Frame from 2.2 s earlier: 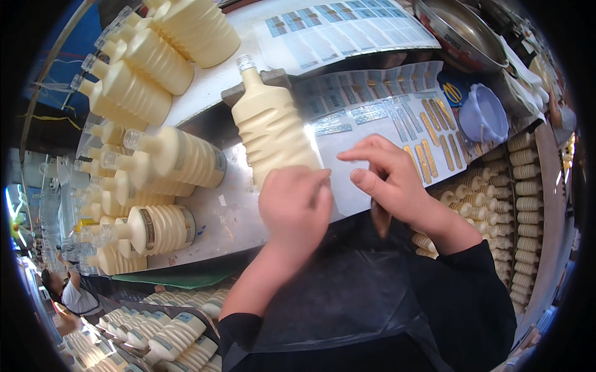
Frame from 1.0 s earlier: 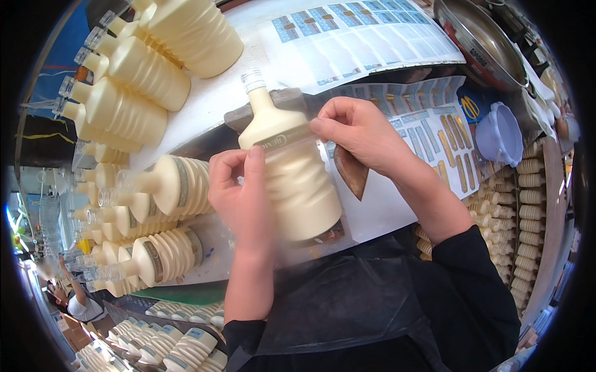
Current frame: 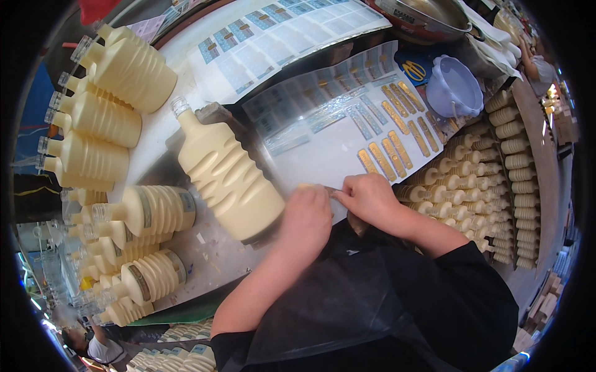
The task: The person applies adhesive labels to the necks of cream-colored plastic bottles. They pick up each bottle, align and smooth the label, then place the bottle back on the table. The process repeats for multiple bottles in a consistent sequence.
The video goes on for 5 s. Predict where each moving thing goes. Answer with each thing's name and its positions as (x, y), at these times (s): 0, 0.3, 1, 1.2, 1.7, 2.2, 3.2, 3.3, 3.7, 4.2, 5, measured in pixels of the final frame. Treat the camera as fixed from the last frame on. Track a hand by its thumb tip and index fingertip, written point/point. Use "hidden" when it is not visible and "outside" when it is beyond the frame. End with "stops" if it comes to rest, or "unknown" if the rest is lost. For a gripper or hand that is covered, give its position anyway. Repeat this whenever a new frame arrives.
gold label strip: (321, 189) (318, 190) (317, 185) (322, 185) (330, 207) (290, 194) (209, 147) (208, 146) (208, 151) (211, 154) (215, 151)
brown squeegee card: (358, 221) (358, 192) (372, 227) (372, 227) (371, 229) (349, 227) (270, 175) (268, 176) (266, 179) (272, 174) (270, 174)
left hand: (324, 215)/(326, 205) (324, 217)/(322, 209) (320, 212)/(322, 195) (317, 213)/(321, 197) (332, 222)/(322, 209) (282, 202)/(275, 182) (188, 164)/(190, 174) (188, 163)/(189, 173) (186, 164)/(187, 172) (184, 157)/(186, 149) (198, 152)/(193, 148)
right hand: (340, 193)/(350, 194) (339, 160)/(339, 156) (348, 207)/(340, 193) (343, 226)/(334, 201) (334, 202)/(335, 210) (297, 199)/(282, 192) (227, 138)/(235, 140) (226, 138)/(235, 140) (223, 141)/(234, 142) (226, 138)/(226, 134) (221, 139)/(225, 130)

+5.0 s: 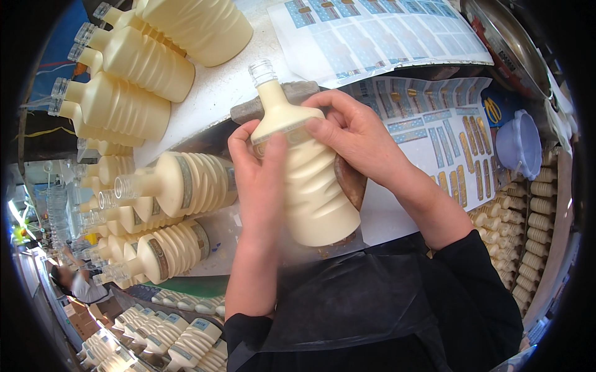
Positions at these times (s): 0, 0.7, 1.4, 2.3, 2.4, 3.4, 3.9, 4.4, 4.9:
brown squeegee card: (351, 182) (351, 179) (356, 180) (352, 182) (352, 182) (353, 179) (321, 133) (338, 127) (348, 174)
left hand: (271, 132)/(259, 122) (278, 133)/(260, 120) (279, 132)/(263, 120) (283, 133)/(263, 122) (283, 133)/(263, 122) (279, 133)/(263, 121) (268, 131)/(265, 119) (249, 135)/(271, 123) (253, 135)/(267, 122)
right hand: (307, 125)/(307, 113) (311, 117)/(306, 112) (307, 129)/(313, 113) (305, 128)/(315, 113) (305, 128)/(315, 114) (312, 119)/(308, 112) (329, 120)/(324, 97) (347, 131)/(345, 118) (302, 123)/(317, 113)

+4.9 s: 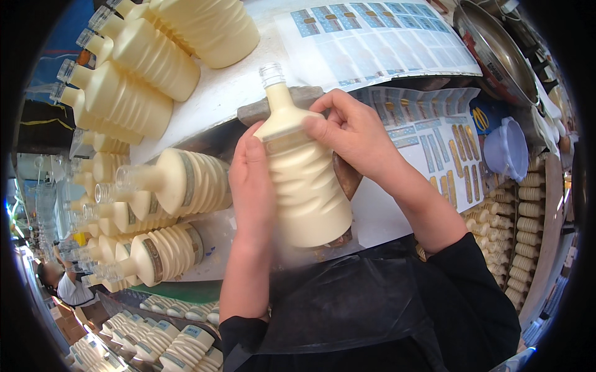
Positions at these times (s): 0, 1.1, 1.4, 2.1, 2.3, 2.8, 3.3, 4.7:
gold label strip: (289, 140) (298, 140) (299, 139) (296, 140) (296, 140) (299, 140) (305, 138) (296, 139)
brown squeegee card: (347, 176) (352, 175) (352, 175) (350, 177) (349, 177) (351, 178) (365, 179) (350, 181)
left hand: (259, 135)/(270, 125) (233, 142)/(272, 123) (262, 134)/(279, 126) (246, 139)/(267, 127) (256, 140)/(265, 128) (243, 147)/(258, 134) (312, 160)/(264, 130) (273, 131)/(274, 125)
right hand: (306, 125)/(319, 118) (309, 126)/(322, 119) (312, 126)/(322, 117) (308, 127)/(323, 118) (308, 128)/(323, 118) (310, 128)/(323, 117) (337, 123)/(324, 136) (311, 122)/(306, 121)

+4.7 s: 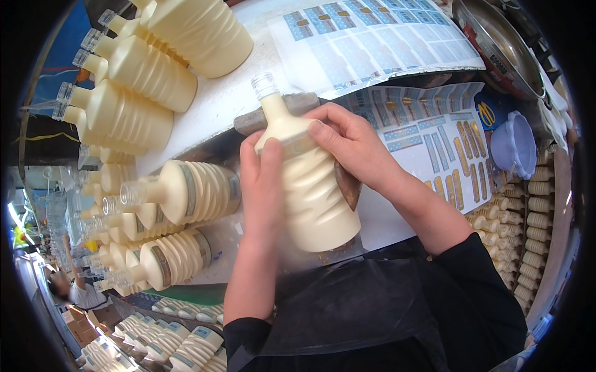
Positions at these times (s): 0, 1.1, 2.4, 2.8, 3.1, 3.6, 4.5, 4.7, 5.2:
cream ribbed bottle: (304, 179) (309, 181) (313, 184) (315, 181) (312, 183) (315, 193) (312, 181) stops
brown squeegee card: (349, 186) (317, 98) (289, 111) (325, 97) (286, 115) (250, 114) (305, 108) (276, 115) (322, 96)
left hand: (269, 139)/(272, 132) (260, 146)/(273, 131) (252, 152)/(275, 124) (271, 151)/(278, 128) (255, 153)/(274, 126) (257, 151)/(277, 123) (259, 153)/(277, 135) (276, 145)/(280, 134) (258, 146)/(280, 137)
right hand: (307, 129)/(304, 127) (323, 95)/(321, 75) (294, 106)/(288, 79) (335, 92)/(328, 69) (297, 106)/(291, 80) (271, 131)/(255, 97) (316, 101)/(307, 76) (296, 107)/(284, 81) (332, 96)/(328, 70)

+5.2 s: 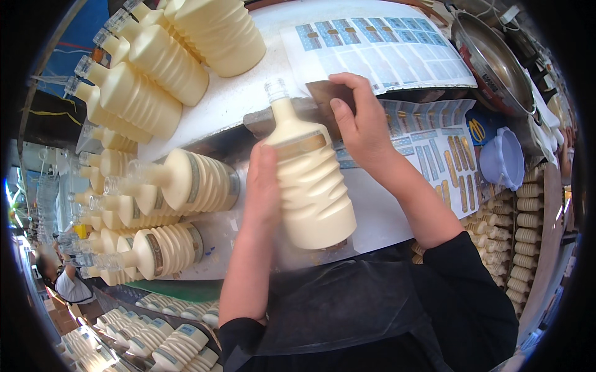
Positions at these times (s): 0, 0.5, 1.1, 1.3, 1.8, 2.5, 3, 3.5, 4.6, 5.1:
cream ribbed bottle: (308, 180) (303, 150) (306, 183) (308, 179) (303, 179) stops
gold label strip: (300, 146) (301, 143) (291, 148) (297, 143) (293, 146) (292, 141) (293, 137) (294, 133) stops
blue label with gold crest: (365, 31) (365, 31) (365, 31) (365, 31) (367, 31) (389, 77) (313, 231) (322, 223) (319, 221) (316, 220)
brown squeegee card: (327, 102) (324, 113) (321, 126) (347, 129) (386, 81) (409, 132) (394, 182) (374, 233) (361, 244) (372, 244)
left hand: (263, 144)/(283, 138) (261, 148)/(278, 133) (307, 183)/(265, 145) (310, 188)/(263, 144) (309, 196)/(256, 149) (290, 209)/(257, 181) (285, 223)/(269, 188) (300, 218)/(274, 187) (306, 216)/(273, 186) (278, 220)/(269, 193)
right hand: (335, 103)/(334, 79) (295, 190)/(280, 178) (334, 132)/(332, 108) (358, 119)/(351, 108) (382, 50)/(375, 43) (397, 97)/(395, 92) (360, 229)/(343, 229) (367, 215)/(349, 212) (335, 206)/(331, 192) (346, 202)/(333, 187)

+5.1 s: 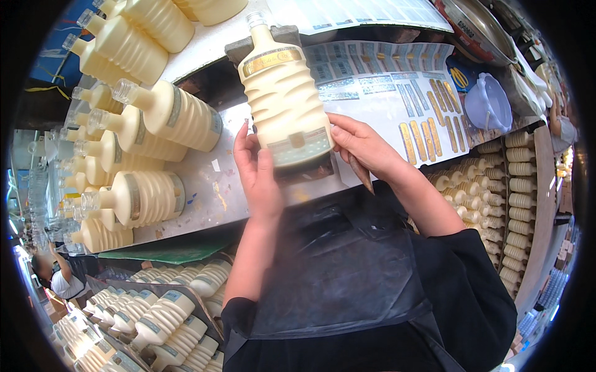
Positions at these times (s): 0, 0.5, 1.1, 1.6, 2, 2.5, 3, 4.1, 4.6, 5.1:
brown squeegee card: (361, 174) (351, 182) (352, 181) (365, 169) (363, 163) (367, 174) (361, 179) (356, 188) (349, 184) (350, 184)
left hand: (259, 148)/(250, 125) (274, 148)/(253, 127) unknown
right hand: (329, 126)/(315, 118) (320, 138)/(314, 116) (320, 139)/(316, 117) (340, 117)/(327, 115) (342, 113)/(324, 117) (346, 118)/(325, 117) (336, 125)/(318, 117) (333, 142)/(313, 117) (316, 143)/(316, 117) (316, 144)/(318, 117)

